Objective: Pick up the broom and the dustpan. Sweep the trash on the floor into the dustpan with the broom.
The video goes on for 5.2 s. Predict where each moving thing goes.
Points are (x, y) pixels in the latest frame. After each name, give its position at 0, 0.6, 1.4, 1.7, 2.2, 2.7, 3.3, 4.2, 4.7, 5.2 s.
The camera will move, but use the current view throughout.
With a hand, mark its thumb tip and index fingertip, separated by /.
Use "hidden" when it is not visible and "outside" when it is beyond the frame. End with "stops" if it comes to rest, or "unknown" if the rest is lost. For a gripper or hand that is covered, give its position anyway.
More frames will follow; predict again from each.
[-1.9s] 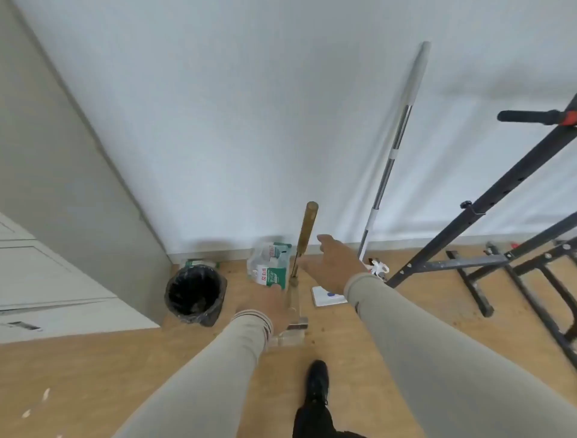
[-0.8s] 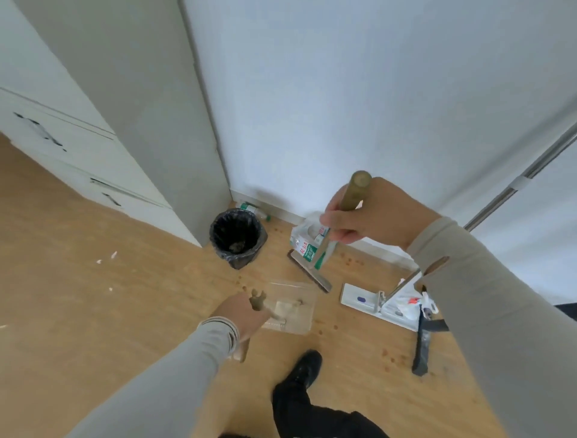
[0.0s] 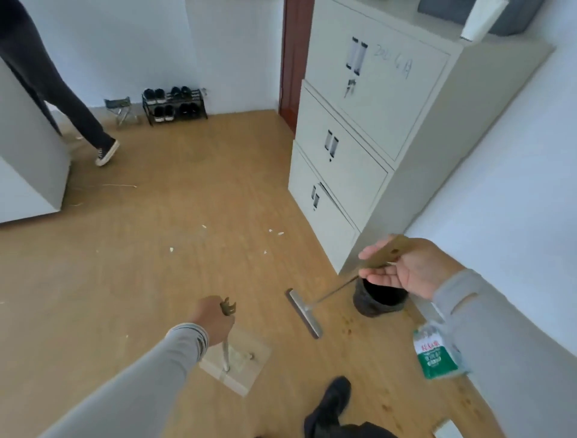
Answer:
broom with olive grip: (341, 288) (315, 220) (282, 174) (287, 172) (289, 179) (291, 184) (282, 187) (246, 167) (222, 159) (209, 151)
clear long-handled dustpan: (234, 359) (253, 252) (236, 195) (240, 188) (245, 190) (240, 192) (238, 194) (200, 197) (166, 191) (173, 173)
left hand: (228, 317)/(223, 320) (228, 228)/(222, 235) (222, 186)/(218, 190) (228, 184)/(226, 188) (234, 186)/(232, 190) (234, 190)/(231, 195) (232, 191)/(229, 196) (176, 192)/(174, 194) (147, 187)/(147, 192) (162, 173)/(162, 178)
right hand: (376, 247)/(366, 259) (341, 238)/(343, 249) (298, 186)/(297, 190) (305, 180)/(303, 184) (308, 180)/(306, 185) (301, 189)/(300, 196) (298, 191)/(295, 194) (265, 167)/(263, 170) (236, 157)/(235, 160) (217, 150)/(217, 155)

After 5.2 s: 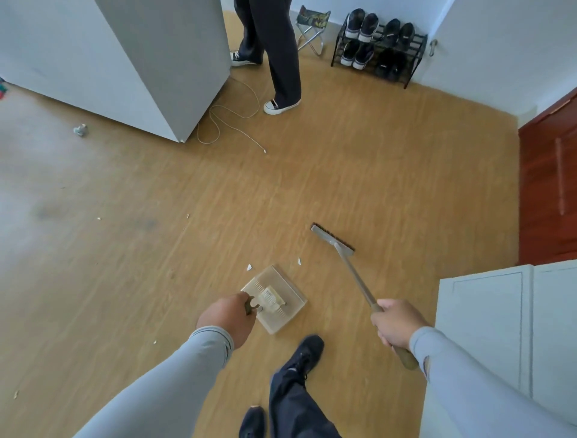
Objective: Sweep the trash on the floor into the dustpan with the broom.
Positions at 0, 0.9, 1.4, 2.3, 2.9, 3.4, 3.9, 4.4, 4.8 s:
broom with olive grip: (362, 285) (323, 323) (280, 291) (238, 303) (217, 315) (184, 334) (44, 423) outside outside
clear long-handled dustpan: (272, 299) (257, 294) (180, 308) (143, 310) (111, 337) outside outside outside outside
left hand: (252, 304)/(248, 305) (247, 297)/(245, 297) (148, 313)/(149, 313) (120, 311)/(122, 313) (68, 349)/(75, 348) outside outside outside outside
right hand: (377, 317)/(371, 308) (350, 364)/(347, 343) (294, 327)/(288, 323) (245, 340)/(256, 319) (242, 355)/(252, 327) (211, 355)/(206, 356) outside outside outside

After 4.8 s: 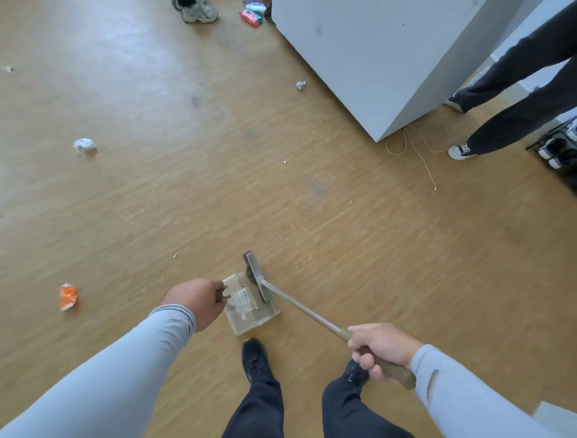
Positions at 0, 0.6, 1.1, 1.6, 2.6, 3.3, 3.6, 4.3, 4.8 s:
broom with olive grip: (311, 313) (429, 219) (430, 174) (420, 168) (405, 151) (379, 166) (407, 144) (395, 149) (386, 167)
clear long-handled dustpan: (247, 303) (327, 211) (361, 169) (349, 163) (334, 147) stops
left hand: (224, 295)/(223, 290) (298, 212)/(295, 211) (343, 167)/(336, 170) (340, 160)/(332, 163) (320, 141)/(315, 143) stops
right hand: (353, 348)/(346, 332) (445, 250)/(439, 247) (437, 194)/(432, 198) (471, 186)/(454, 184) (453, 159)/(435, 162) (404, 184)/(394, 190) (451, 156)/(436, 154) (453, 156)/(433, 156) (405, 184)/(399, 188)

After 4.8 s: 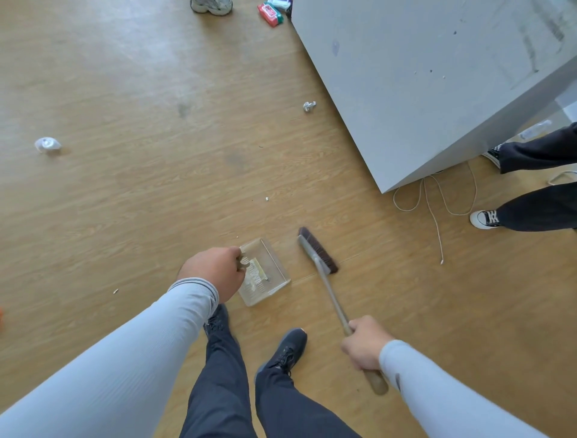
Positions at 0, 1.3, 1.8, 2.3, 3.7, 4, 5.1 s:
broom with olive grip: (335, 303) (217, 332) (231, 262) (231, 272) (315, 169) (282, 185) (278, 208)
clear long-handled dustpan: (260, 272) (151, 290) (134, 273) (127, 268) (212, 168) (210, 158) (193, 159)
left hand: (240, 262)/(236, 261) (129, 291)/(131, 288) (108, 267)/(111, 265) (106, 261)/(110, 260) (179, 160)/(179, 161) (182, 151)/(180, 151) (164, 153)/(165, 154)
right hand: (348, 348)/(346, 339) (251, 398)/(250, 373) (241, 305)/(242, 304) (259, 325)/(264, 294) (319, 199)/(316, 194) (289, 219)/(291, 213) (298, 253)/(306, 241)

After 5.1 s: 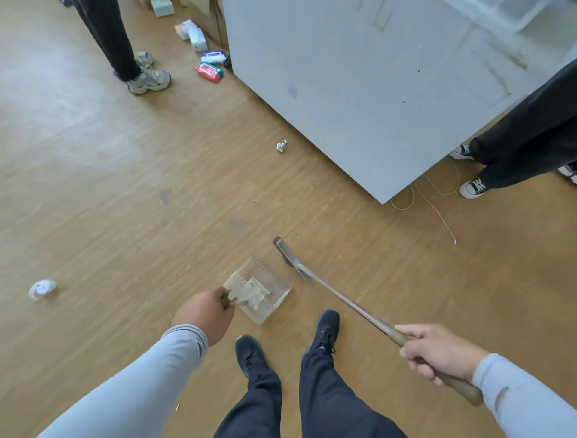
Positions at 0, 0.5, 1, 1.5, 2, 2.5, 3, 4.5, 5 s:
broom with olive grip: (354, 306) (354, 330) (322, 304) (279, 220) (245, 181) (273, 173) (257, 215) (250, 228) (261, 227)
clear long-handled dustpan: (256, 291) (258, 300) (232, 303) (184, 273) (174, 215) (169, 211) (166, 227) (161, 238) (157, 240)
left hand: (229, 300)/(227, 298) (229, 304)/(227, 305) (213, 311)/(210, 311) (147, 278)/(150, 272) (137, 234)/(134, 236) (136, 224)/(134, 227) (133, 227)/(132, 227) (139, 236)/(139, 239) (139, 239)/(138, 242)
right hand: (407, 356)/(395, 329) (365, 375)/(356, 369) (369, 359)/(356, 347) (306, 245)/(303, 238) (277, 189)/(268, 185) (323, 178)/(310, 174) (297, 236)/(284, 228) (267, 253)/(266, 245) (300, 254)/(297, 235)

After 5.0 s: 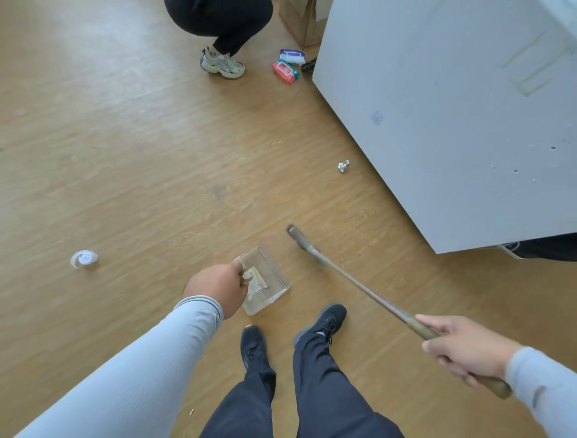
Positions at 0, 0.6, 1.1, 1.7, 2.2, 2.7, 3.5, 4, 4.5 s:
broom with olive grip: (374, 295) (355, 310) (332, 309) (403, 190) (377, 157) (344, 191) (236, 146) (235, 157) (238, 128)
clear long-handled dustpan: (260, 281) (262, 284) (259, 280) (274, 237) (271, 203) (245, 208) (167, 212) (154, 200) (151, 192)
left hand: (243, 276)/(238, 276) (244, 277)/(240, 274) (243, 275)/(240, 275) (243, 242)/(240, 240) (235, 223)/(230, 223) (223, 219)/(220, 220) (139, 223)/(138, 221) (125, 211)/(124, 213) (123, 199)/(121, 200)
right hand: (433, 352)/(416, 317) (427, 364)/(407, 329) (370, 359)/(357, 336) (424, 221)/(415, 213) (399, 177)/(393, 183) (404, 214)/(383, 202) (272, 163)/(264, 171) (280, 160)/(265, 160) (277, 132)/(267, 134)

